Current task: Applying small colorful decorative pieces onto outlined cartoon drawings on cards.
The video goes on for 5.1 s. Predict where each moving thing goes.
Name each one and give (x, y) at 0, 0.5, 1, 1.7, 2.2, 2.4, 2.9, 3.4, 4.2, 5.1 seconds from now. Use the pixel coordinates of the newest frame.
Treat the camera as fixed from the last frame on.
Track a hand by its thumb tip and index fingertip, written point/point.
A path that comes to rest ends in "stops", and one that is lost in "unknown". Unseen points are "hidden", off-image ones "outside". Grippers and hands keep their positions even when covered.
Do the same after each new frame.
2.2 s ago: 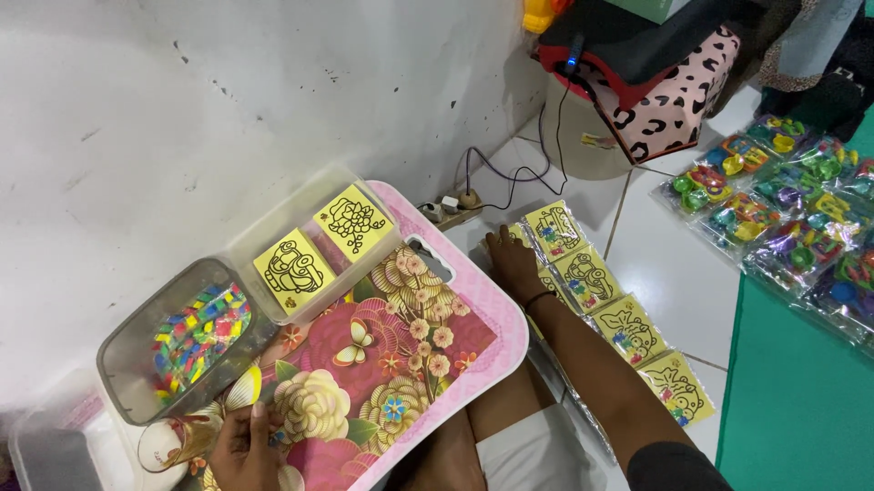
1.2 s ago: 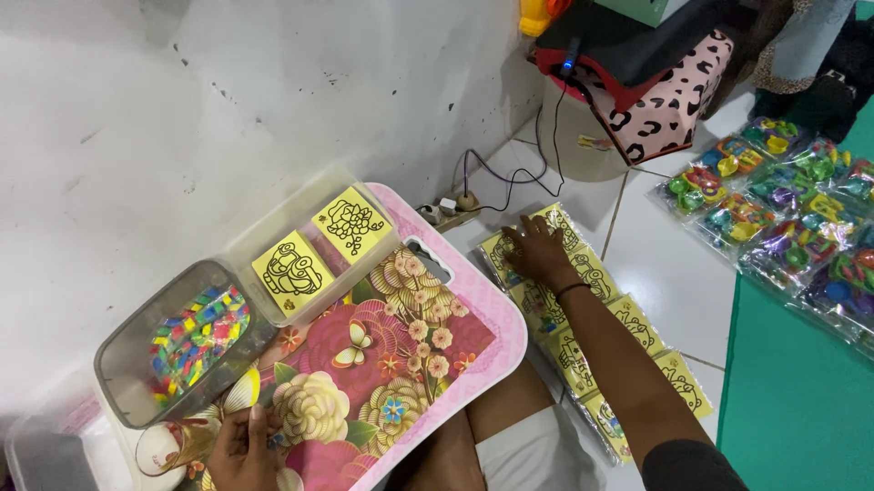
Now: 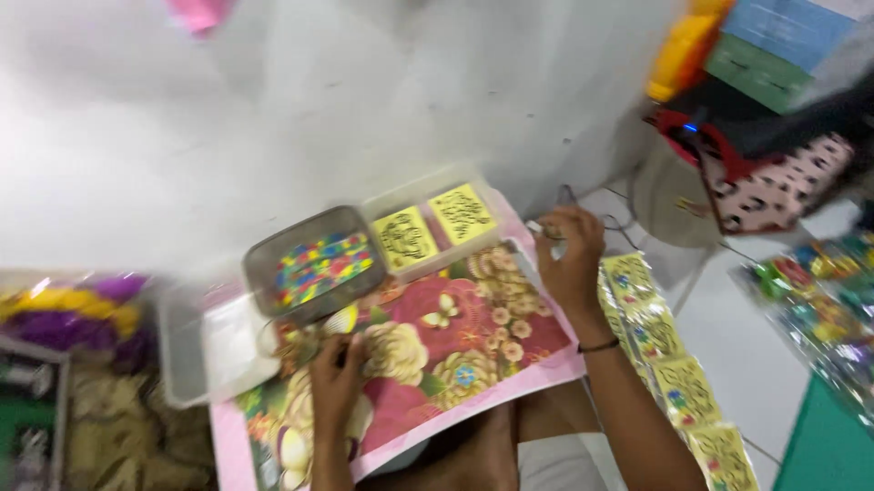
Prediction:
clear plastic bag: hidden hidden hidden hidden hidden (230, 331) (287, 303) (355, 357) (379, 331) (378, 333)
bagged yellow cartoon card kit: (568, 295) (555, 311) stops
left hand: (358, 338)/(363, 350) (321, 340)/(343, 337) (313, 356)/(317, 337) (237, 337)/(223, 320) (261, 344)/(248, 339) (221, 342)/(229, 326) (263, 324)/(288, 299) (348, 348)/(360, 332) (358, 339)/(365, 330) (351, 340)/(360, 346)
right hand: (541, 236)/(545, 221) (349, 332)/(345, 323) (376, 318)/(379, 318) (388, 304)/(375, 299) (389, 302)/(376, 297) (391, 301)/(378, 298) (401, 290)/(388, 302) (386, 309)/(382, 306) (405, 284)/(402, 287) (407, 285)/(397, 296)

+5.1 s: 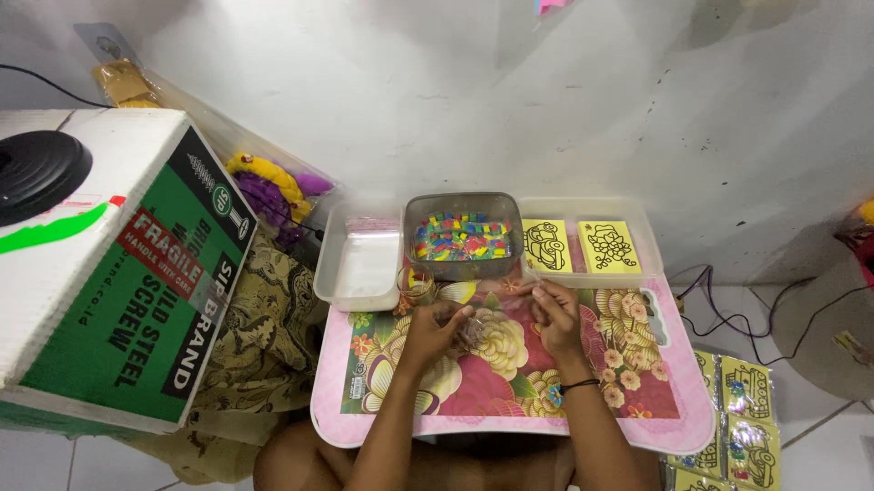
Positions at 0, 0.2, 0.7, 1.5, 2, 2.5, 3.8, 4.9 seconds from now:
yellow card with grape drawing: (608, 245) (608, 245) (608, 245) (608, 245) (608, 245) (599, 235) (611, 234) (562, 271)
clear plastic bag: (494, 316) (496, 313) (497, 305) (502, 307) (498, 300) (500, 297) (505, 300) (506, 311)
left hand: (471, 311)/(472, 320) (470, 313)/(476, 320) (451, 303)/(458, 332) (463, 304)/(470, 323) (466, 305)/(475, 315) (467, 304)/(475, 315) (467, 304)/(475, 318) (475, 314)/(478, 317)
right hand: (540, 288)/(525, 292) (539, 287)/(513, 290) (556, 278)/(524, 278) (594, 282)/(557, 287) (619, 238)/(614, 246) (598, 253)/(608, 245) (624, 226)/(616, 217) (593, 294)/(585, 277)

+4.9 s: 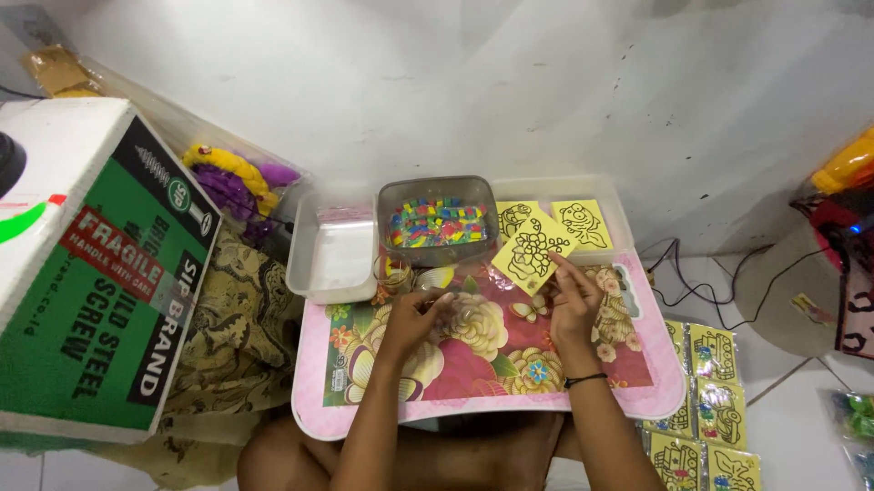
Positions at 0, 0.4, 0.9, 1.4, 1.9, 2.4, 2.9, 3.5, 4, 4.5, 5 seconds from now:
yellow card with grape drawing: (534, 251) (534, 268) (528, 277) (536, 270) (513, 281) (502, 284) (483, 286) (468, 289) (463, 291) stops
left hand: (450, 298)/(454, 301) (458, 306)/(462, 305) (451, 298)/(458, 302) (451, 299)/(457, 306) (449, 296)/(455, 306) (445, 296)/(452, 300) (448, 303)/(450, 301) (448, 306)/(443, 310) (450, 307)/(451, 302) (449, 305)/(450, 307) (437, 295)/(436, 316)
right hand: (564, 272)/(556, 255) (538, 281)/(553, 257) (541, 278)/(564, 252) (558, 270)/(577, 257) (540, 285)/(560, 259) (512, 283)/(525, 270) (519, 281)/(519, 278) (512, 291)/(508, 284) (507, 299)/(503, 289) (502, 303)/(503, 293) (504, 299)/(501, 286)

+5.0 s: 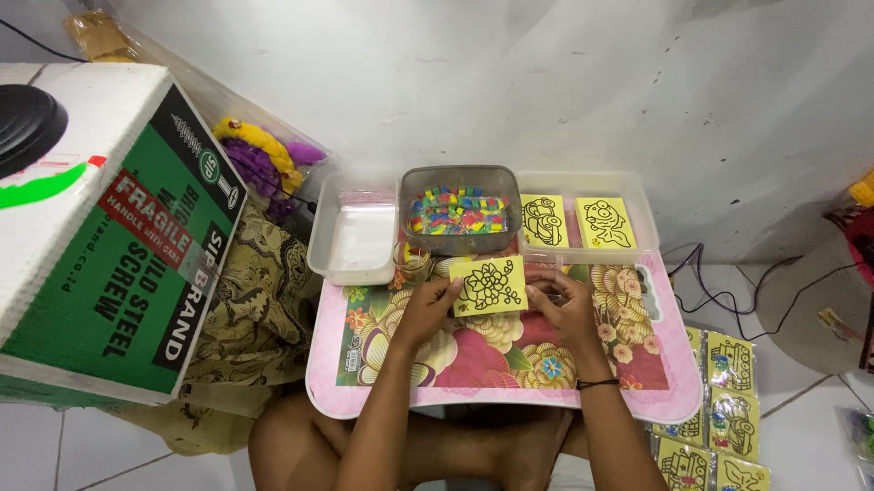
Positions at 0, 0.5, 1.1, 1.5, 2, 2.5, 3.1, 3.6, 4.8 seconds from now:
left hand: (461, 281)/(458, 302) (459, 280)/(462, 299) (466, 287)/(469, 294) (468, 287)/(471, 294) (468, 286)/(471, 278) (466, 284)/(470, 277) (467, 283)/(471, 277) stops
right hand: (528, 290)/(526, 277) (527, 293)/(526, 272) (527, 290)/(524, 268) (524, 294)/(523, 268) (528, 290)/(528, 267) (558, 276)/(549, 276) (605, 250)/(594, 261) (474, 205)/(463, 204) (565, 214)/(560, 202)

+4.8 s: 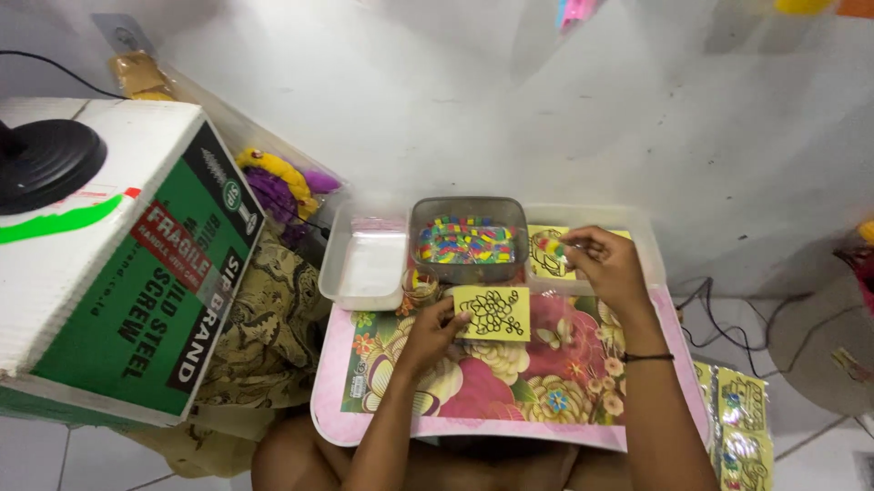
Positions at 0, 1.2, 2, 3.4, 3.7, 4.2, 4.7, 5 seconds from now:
yellow card with grape drawing: (492, 312) (492, 320) (491, 330) (490, 338) (490, 339) (489, 339) (486, 328) (485, 327)
clear plastic bag: (509, 314) (510, 321) (504, 330) (504, 340) (505, 340) (503, 341) (502, 328) (502, 327)
small packet of colorful pieces: (552, 247) (525, 311) (492, 316) (486, 320) (484, 321) (482, 320) (476, 311) (475, 310)
left hand: (470, 313)/(476, 306) (472, 319)/(475, 315) (473, 329)/(477, 322) (478, 332)/(479, 331) (473, 338)/(477, 334) (473, 331)/(477, 332) (465, 316)/(472, 322) (465, 315)/(473, 321)
right hand: (566, 254)/(561, 242) (548, 315)/(552, 298) (508, 316)/(516, 322) (505, 330)/(505, 334) (504, 329)/(506, 331) (500, 331)/(504, 331) (538, 306)/(535, 309) (586, 280)/(585, 280)

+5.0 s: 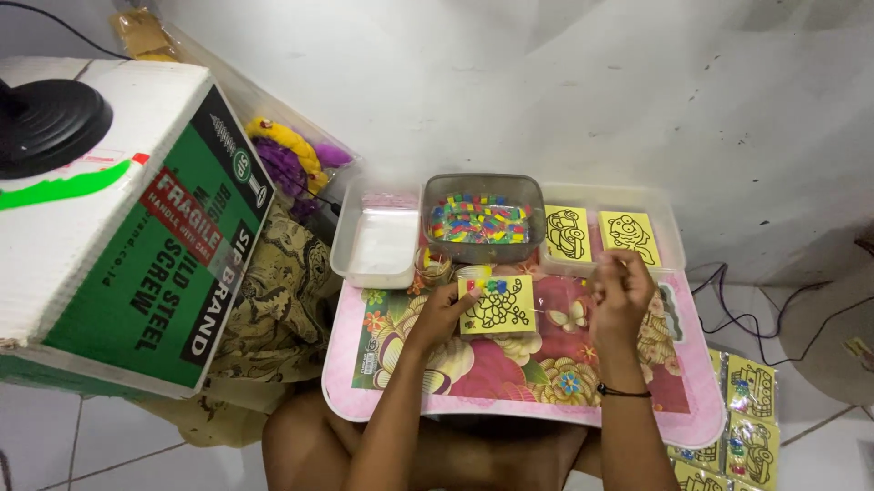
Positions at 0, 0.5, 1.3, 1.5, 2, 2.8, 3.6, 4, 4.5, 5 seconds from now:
thin wooden stick: hidden hidden hidden hidden (433, 263) (562, 264) (495, 335) stops
left hand: (478, 291)/(485, 297) (478, 297)/(481, 297) (480, 295)/(481, 301) (480, 295)/(482, 299) (480, 295)/(481, 303) (471, 291)/(480, 296) (468, 290)/(477, 299) (475, 293)/(480, 300) (487, 311)/(483, 297) (485, 308)/(482, 294)
right hand: (605, 257)/(605, 258) (463, 274)/(433, 254) (453, 271)/(442, 266) (447, 278)/(440, 272) (442, 269)/(438, 259) (577, 260)/(573, 257) (527, 303)/(525, 293) (519, 310)/(519, 307) stops

